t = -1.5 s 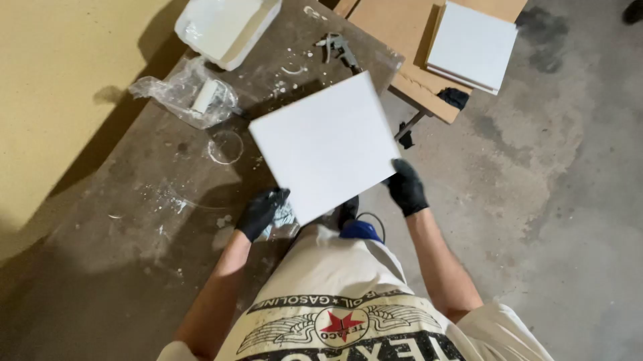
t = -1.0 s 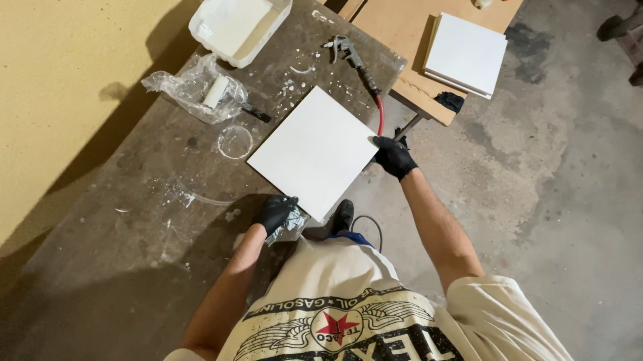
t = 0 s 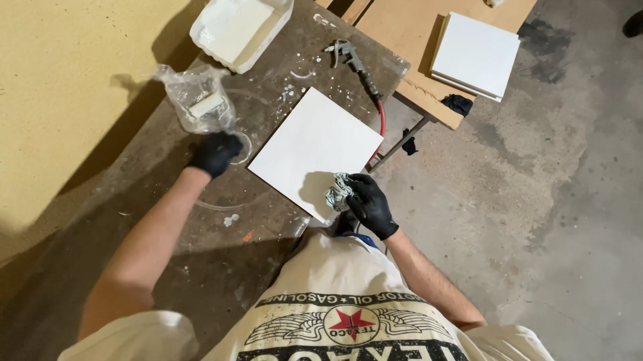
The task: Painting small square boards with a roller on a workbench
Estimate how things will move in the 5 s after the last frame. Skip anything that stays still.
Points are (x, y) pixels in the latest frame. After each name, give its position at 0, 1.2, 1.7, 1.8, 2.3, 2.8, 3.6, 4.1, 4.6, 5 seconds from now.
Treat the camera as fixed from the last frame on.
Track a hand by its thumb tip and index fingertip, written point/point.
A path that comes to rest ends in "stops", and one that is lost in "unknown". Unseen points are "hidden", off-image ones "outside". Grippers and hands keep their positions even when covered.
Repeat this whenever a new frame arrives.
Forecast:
blue-white patterned rag: (340, 191) (295, 146) (313, 101) (306, 114) (317, 176) (364, 143) (293, 133) (267, 154) (277, 164) (360, 151)
left hand: (238, 153)/(241, 151) (287, 193)/(262, 161) (288, 194)/(263, 161) (289, 194)/(264, 162) (288, 194)/(265, 163) (289, 194)/(265, 161) (289, 192)/(255, 156) (287, 191)/(248, 157) (267, 181)/(265, 161) (289, 190)/(269, 159)
right hand: (348, 194)/(346, 181) (302, 137)/(299, 132) (307, 127)/(302, 120) (310, 123)/(306, 114) (329, 173)/(327, 161) (350, 156)/(349, 147) (267, 179)/(263, 171) (266, 179)/(263, 169) (280, 197)/(276, 178) (356, 158)/(343, 155)

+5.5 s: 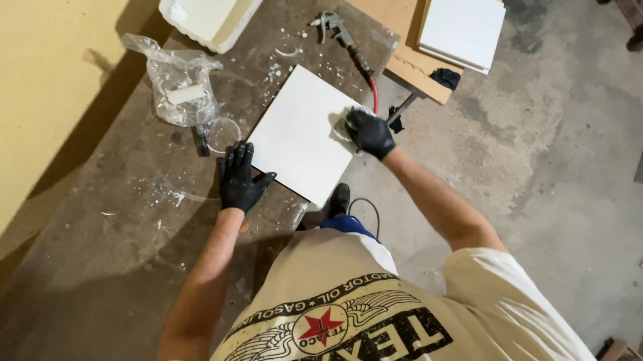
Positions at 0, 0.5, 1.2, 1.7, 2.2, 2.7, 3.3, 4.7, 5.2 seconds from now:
blue-white patterned rag: (349, 122) (270, 140) (318, 182) (365, 140) (261, 77) (261, 59) stops
cut-open plastic paint jug: (209, 19) (209, 19) (209, 19) (209, 19) (209, 19) (209, 19) outside (115, 201) (112, 213)
air blow gun with red hose: (341, 35) (341, 35) (341, 35) (341, 35) (335, 30) (394, 74) (418, 144) (405, 149) (416, 157)
left hand: (274, 174)/(250, 143) (272, 174)/(239, 141) (274, 176)/(240, 142) (289, 164)/(272, 135) (261, 68)/(237, 48) (212, 67)/(211, 74) (207, 30)/(214, 39) (116, 257)/(109, 254) (209, 164)/(196, 156)
right hand: (340, 128)/(341, 115) (279, 150)/(271, 141) (334, 201)/(323, 179) (370, 126)/(365, 117) (348, 52)/(350, 44) (397, 98)/(390, 95) (409, 157)/(403, 153) (403, 149)/(397, 153) (410, 154)/(404, 157)

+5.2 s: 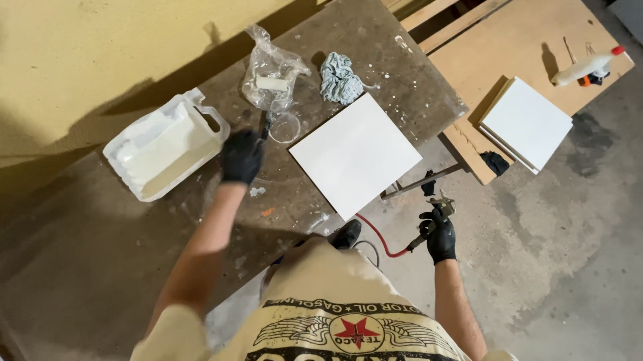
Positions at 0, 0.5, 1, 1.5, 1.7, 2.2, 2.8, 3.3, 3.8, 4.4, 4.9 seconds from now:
white square board: (356, 155) (356, 155) (356, 155) (356, 155) (371, 142) (395, 123) stops
blue-white patterned rag: (341, 79) (341, 79) (320, 102) (241, 190) stops
small paint roller: (271, 87) (244, 102) stops
clear plastic bag: (271, 73) (227, 85) (230, 94) stops
air blow gun with red hose: (438, 213) (457, 214) (451, 209) (424, 193) (457, 174) (455, 164) (486, 140) (494, 128) (495, 124) (497, 137) (494, 157)
left hand: (256, 142)/(248, 132) (268, 114)/(257, 103) (307, 104)/(309, 94) (313, 198)/(310, 169) (330, 179)/(330, 154) (387, 142)/(383, 110) (408, 134)/(405, 98) (423, 114)/(414, 85) (421, 131)/(426, 104) (405, 133)/(397, 97) (377, 143)/(369, 120)
right hand: (434, 208)/(427, 209) (441, 214)/(433, 218) (424, 209)/(413, 211) (397, 200)/(393, 198) (416, 177)/(412, 171) (398, 185)/(397, 178) (419, 166)/(418, 159) (429, 157)/(430, 148) (426, 157)/(426, 148) (419, 162)/(419, 153) (394, 179)/(393, 170)

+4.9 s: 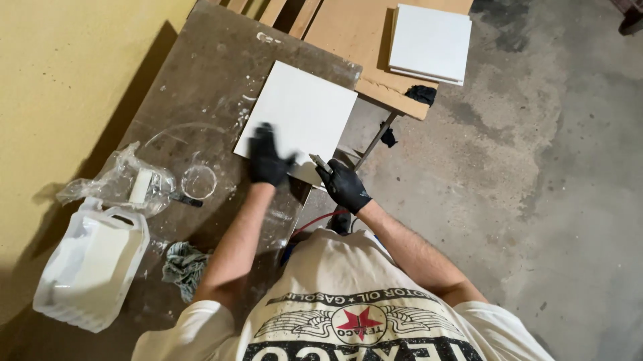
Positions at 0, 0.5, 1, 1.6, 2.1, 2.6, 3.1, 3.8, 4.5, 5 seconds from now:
small paint roller: (144, 187) (144, 187) (144, 187) (144, 187) (144, 187) (144, 187) (143, 182) (153, 161) (157, 122) (168, 114)
cut-open plastic paint jug: (91, 267) (91, 267) (91, 267) (91, 267) (91, 267) (91, 267) (100, 255) (121, 237) (127, 244) (137, 234)
air blow gun with red hose: (321, 165) (335, 186) (338, 167) (348, 155) (302, 178) (245, 195) (257, 179) stops
left hand: (291, 147)/(272, 129) (317, 180)/(305, 152) (334, 143)/(332, 113) (292, 156)/(258, 137) (332, 210)/(329, 197) (281, 209)/(282, 200) (146, 283)/(139, 280) (109, 305)/(104, 296) (120, 294)/(107, 298) (124, 285)/(110, 289)
right hand: (321, 174)/(316, 166) (335, 196)/(332, 188) (337, 176)/(333, 168) (343, 162)/(341, 155) (300, 171)/(297, 178) (270, 203)/(265, 187) (205, 190)/(203, 182) (205, 166)/(200, 161) (203, 123)/(196, 129) (210, 130)/(209, 130)

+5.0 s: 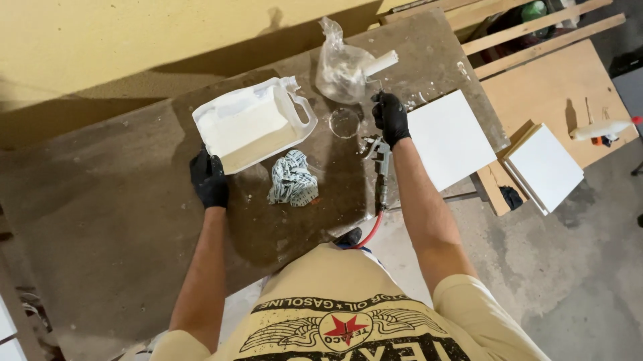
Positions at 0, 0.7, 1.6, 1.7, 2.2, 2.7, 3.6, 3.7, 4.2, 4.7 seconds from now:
small paint roller: (380, 66) (398, 58) (247, 107) (240, 105) (236, 108) (239, 116) (241, 109) stops
left hand: (215, 152)/(204, 147) (368, 124)/(359, 102) (222, 155)/(203, 140) (222, 154)/(206, 140) (223, 157)/(209, 141) (225, 155)/(211, 140) (227, 157)/(213, 141) (227, 157)/(213, 140) stops
right hand: (376, 100)/(373, 99) (402, 89)/(394, 93) (262, 134)/(259, 121) (256, 131)/(253, 116) (254, 136)/(253, 121) (253, 142)/(253, 126) (257, 136)/(255, 122) stops

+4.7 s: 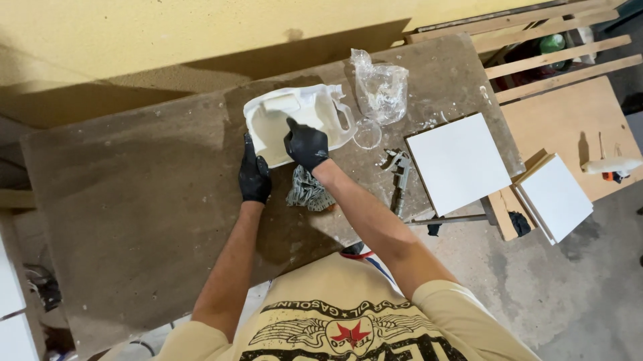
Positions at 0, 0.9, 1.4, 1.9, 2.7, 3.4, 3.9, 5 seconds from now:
small paint roller: (280, 104) (430, 166) (448, 168) (450, 158) (433, 171) (432, 183) (455, 184) (497, 178)
left hand: (261, 153)/(251, 136) (408, 215)/(406, 183) (425, 181)/(440, 171) (434, 167)/(437, 162) (418, 176)/(422, 172) (416, 192)/(420, 186) (437, 195)/(439, 189) (477, 188)/(478, 182)
right hand: (288, 134)/(288, 119) (412, 196)/(411, 190) (476, 241)/(464, 248) (471, 237)/(461, 238) (455, 258)/(448, 254) (480, 257)/(469, 253) (472, 260)/(460, 260) (483, 266)/(473, 263)

